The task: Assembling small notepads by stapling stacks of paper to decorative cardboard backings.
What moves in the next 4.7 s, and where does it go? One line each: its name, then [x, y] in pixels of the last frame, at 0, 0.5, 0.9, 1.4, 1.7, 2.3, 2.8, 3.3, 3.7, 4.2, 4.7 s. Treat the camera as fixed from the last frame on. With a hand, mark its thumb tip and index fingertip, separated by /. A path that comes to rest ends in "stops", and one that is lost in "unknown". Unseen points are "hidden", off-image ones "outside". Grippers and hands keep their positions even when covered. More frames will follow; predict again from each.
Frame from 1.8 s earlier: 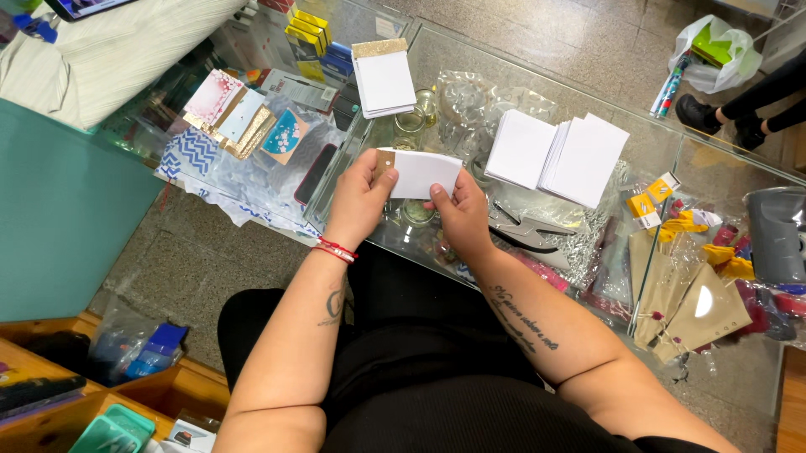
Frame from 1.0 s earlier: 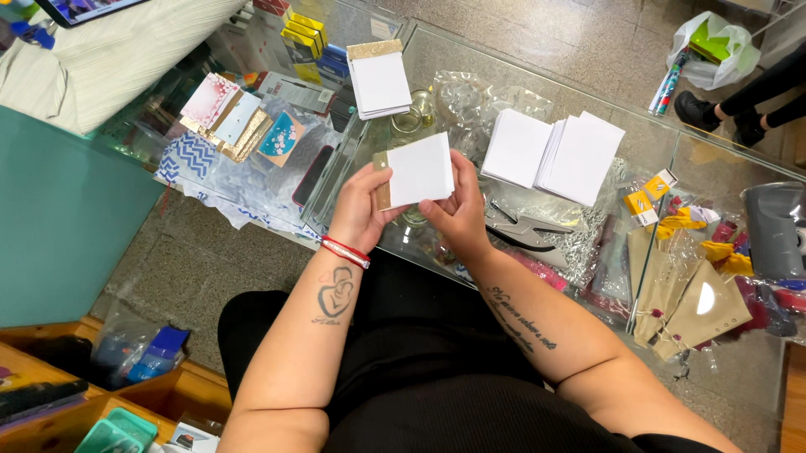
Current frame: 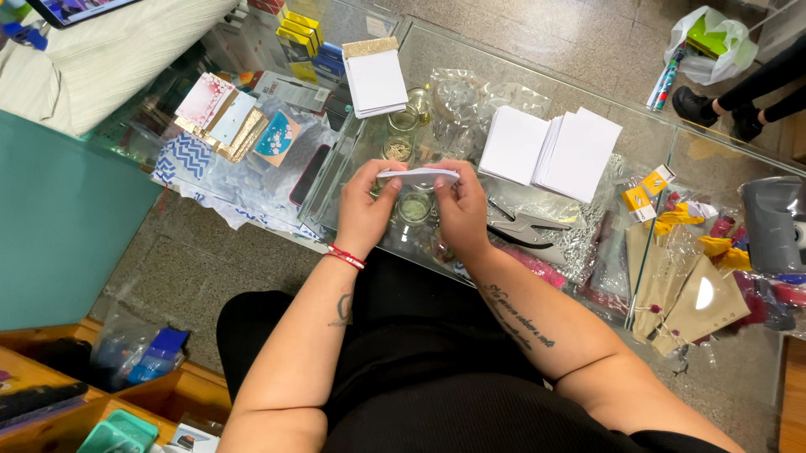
white notepad with gold cardboard header: [418, 176] [421, 177] [415, 173] [419, 156] [428, 144] [422, 149] [413, 137] [418, 136] [405, 126] [393, 119] [387, 116]
silver and black plier stapler: [524, 226] [524, 226] [524, 226] [524, 226] [524, 226] [524, 226] [517, 228] [463, 205] [440, 189] [431, 182] [428, 177]
left hand: [400, 180]/[404, 170] [399, 184]/[404, 171] [393, 174]/[393, 159] [392, 164]/[390, 147] [407, 170]/[404, 162] [425, 184]/[421, 174] [420, 176]/[415, 170] [427, 179]/[422, 171] [415, 170]/[410, 161] [408, 164]/[402, 160] [406, 166]/[399, 157]
right hand: [437, 179]/[433, 165] [445, 181]/[442, 159] [440, 175]/[451, 158] [430, 182]/[445, 152] [428, 183]/[428, 180] [450, 190]/[458, 159] [498, 242]/[532, 209] [454, 220]/[471, 201] [439, 203]/[434, 198] [434, 191]/[418, 202] [426, 185]/[416, 208]

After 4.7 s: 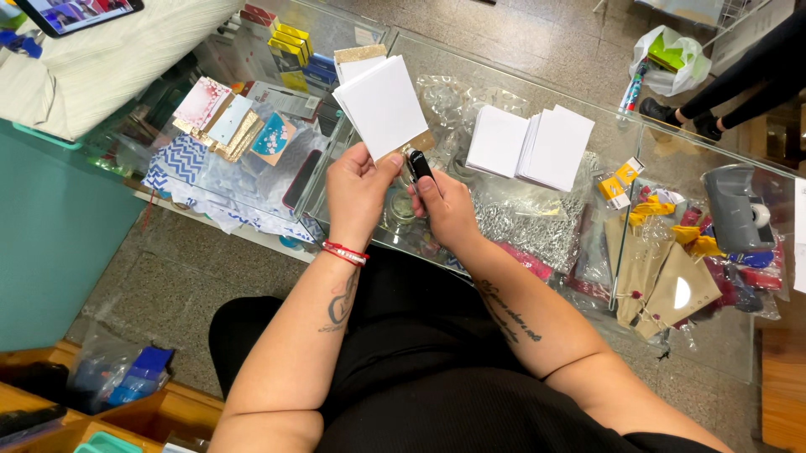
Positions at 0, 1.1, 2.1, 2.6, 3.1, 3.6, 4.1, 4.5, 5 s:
white notepad with gold cardboard header: [383, 109] [400, 99] [372, 117] [400, 116] [373, 122] [373, 62] [368, 78] [374, 81] [373, 73]
silver and black plier stapler: [421, 170] [423, 171] [440, 187] [446, 204] [448, 197] [463, 174] [465, 157] [468, 151] [478, 142]
left hand: [401, 155]/[394, 148] [448, 182]/[420, 169] [388, 155]/[393, 159] [383, 156]/[378, 161] [335, 115]/[340, 115] [352, 40]/[342, 44] [356, 43]/[350, 49] [362, 48]/[358, 50] [404, 60]/[373, 24]
right hand: [421, 173]/[411, 198] [450, 170]/[414, 196] [425, 203]/[445, 191] [425, 225]/[449, 190] stops

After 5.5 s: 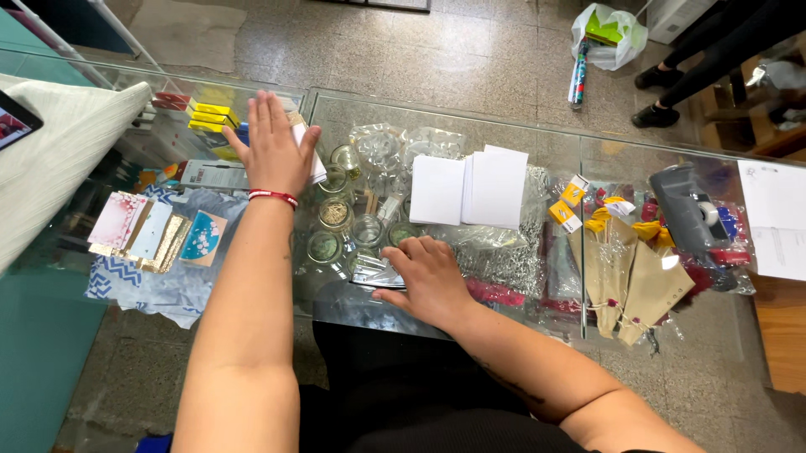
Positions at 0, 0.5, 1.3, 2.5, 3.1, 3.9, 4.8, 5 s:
silver and black plier stapler: [383, 271] [405, 283] [441, 296] stops
small stack of white paper sheets: hidden hidden [431, 181] [348, 224] [351, 229] stops
left hand: [321, 126]/[273, 96] [375, 216]/[385, 212] [384, 250]/[392, 245] [353, 224]/[351, 218] [356, 228]/[353, 219] stops
right hand: [380, 297]/[386, 256] [399, 286]/[405, 254] [427, 220]/[425, 218] [368, 269]/[363, 262] [430, 219]/[432, 218] [429, 211]/[431, 209] [432, 195]/[420, 150] [435, 191]/[430, 162]

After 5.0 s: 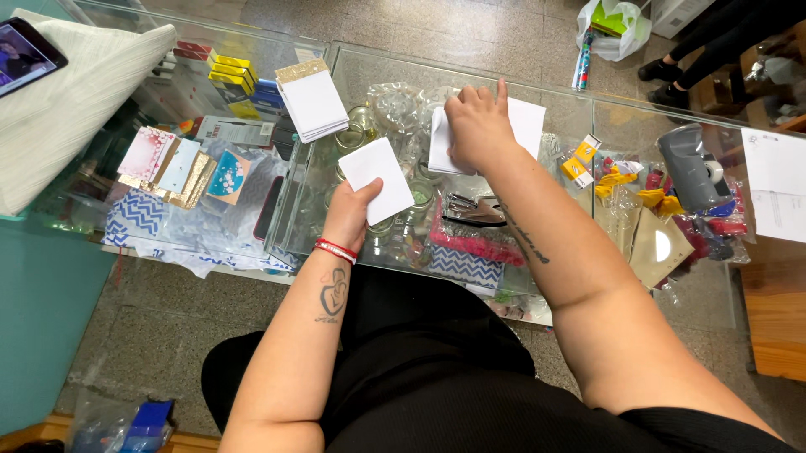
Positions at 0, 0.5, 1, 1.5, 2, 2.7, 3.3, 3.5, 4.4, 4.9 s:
small stack of white paper sheets: [377, 180] [374, 178] [377, 185] [375, 180] [372, 182] [363, 190] [362, 209] [361, 209] [367, 210] [361, 190]
teal floral cardboard backing: [229, 177] [229, 177] [229, 177] [229, 177] [229, 177] [239, 175] [342, 180] [342, 183] [341, 189] [335, 198]
left hand: [380, 181]/[379, 172] [381, 179]/[371, 162] [378, 186]/[375, 171] [372, 190]/[356, 170] [360, 198]/[355, 178] [235, 190]/[223, 179] [324, 184]/[330, 169] [325, 188]/[333, 173] [349, 200]/[343, 193] [341, 200]/[336, 186]
right hand: [458, 143]/[454, 115] [419, 161]/[416, 155] [390, 174]/[389, 132] [391, 188]/[388, 153] [387, 187]/[385, 185] [381, 190]/[374, 186] [379, 201]/[365, 190] [376, 202]/[363, 186] [375, 203]/[366, 184] [387, 191]/[379, 175]

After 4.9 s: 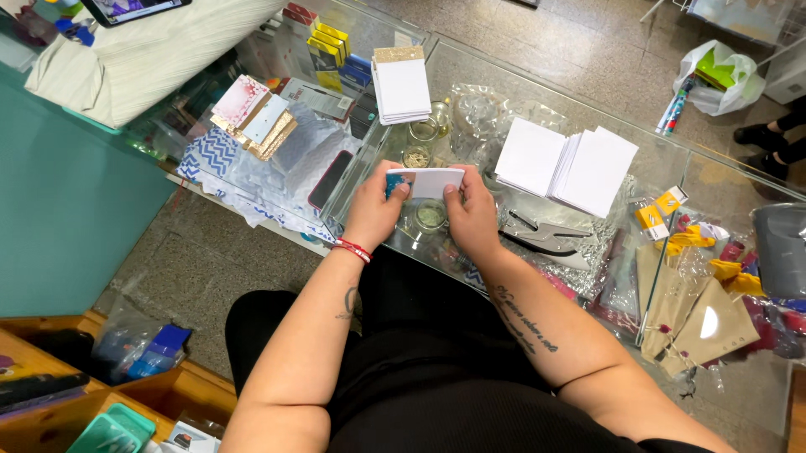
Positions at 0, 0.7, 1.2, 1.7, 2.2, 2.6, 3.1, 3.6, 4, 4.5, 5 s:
silver and black plier stapler: [544, 239] [544, 239] [544, 239] [544, 239] [544, 239] [544, 239] [544, 239] [538, 232] [494, 223] [473, 213] [473, 206]
small stack of white paper sheets: [427, 182] [427, 183] [429, 182] [435, 189] [443, 166] [444, 164] [445, 170] [425, 152] [439, 155] [444, 150] [441, 149]
teal floral cardboard backing: [399, 184] [399, 185] [401, 186] [404, 195] [412, 186] [418, 187] [451, 202] [441, 181] [456, 185] [463, 179] [464, 178]
left hand: [405, 187]/[403, 173] [410, 189]/[406, 181] [411, 190]/[412, 178] [413, 194]/[410, 174] [419, 180]/[411, 167] [417, 181]/[409, 174] [434, 210]/[433, 197] [429, 192]/[422, 182] [443, 195]/[435, 185] [448, 193]/[441, 184] [453, 196]/[443, 186]
right hand: [451, 190]/[448, 172] [453, 188]/[446, 174] [449, 194]/[453, 154] [452, 183]/[462, 159] [439, 185]/[438, 192] [440, 184]/[444, 183] [480, 190]/[472, 172] [529, 252]/[559, 219] [483, 241]/[504, 217] [467, 224]/[470, 202] [467, 213]/[476, 233]

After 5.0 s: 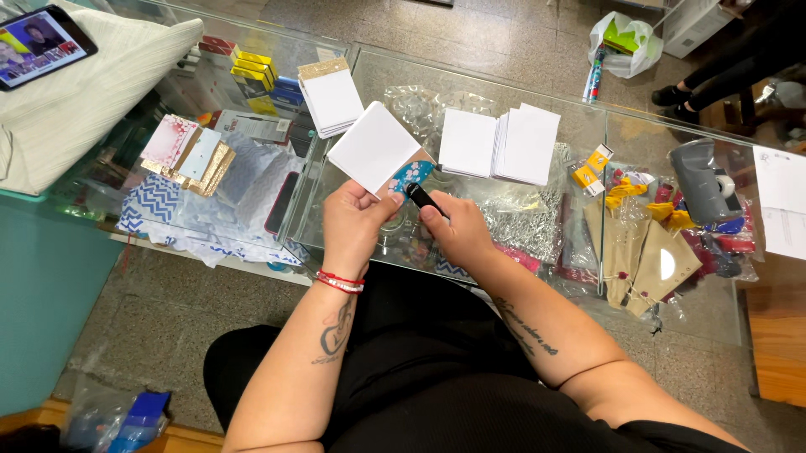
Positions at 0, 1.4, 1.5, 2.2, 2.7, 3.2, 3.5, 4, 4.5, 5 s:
silver and black plier stapler: [423, 200] [445, 214] [444, 214] [443, 210] [444, 210] [446, 213] [449, 212] [477, 213] [486, 210] [486, 210]
small stack of white paper sheets: [378, 151] [340, 161] [338, 136] [332, 96] [338, 89] stops
teal floral cardboard backing: [408, 175] [367, 163] [363, 129] [322, 75] [326, 66] stops
left hand: [401, 195]/[391, 186] [316, 160]/[296, 139] [321, 149]/[295, 126] [341, 117]/[328, 115] [329, 124]/[306, 105] [355, 118]/[331, 65] [380, 126]/[364, 92] [395, 168]/[398, 153] [414, 173]/[418, 167] [405, 176]/[412, 172]
right hand: [418, 207]/[432, 225] [436, 236]/[451, 198] [433, 235]/[448, 198] [432, 233]/[446, 197] [433, 231]/[447, 197] [436, 234]/[448, 200] [437, 231]/[445, 195] [461, 232]/[473, 195] [463, 171]/[458, 155] [460, 169]/[463, 167]

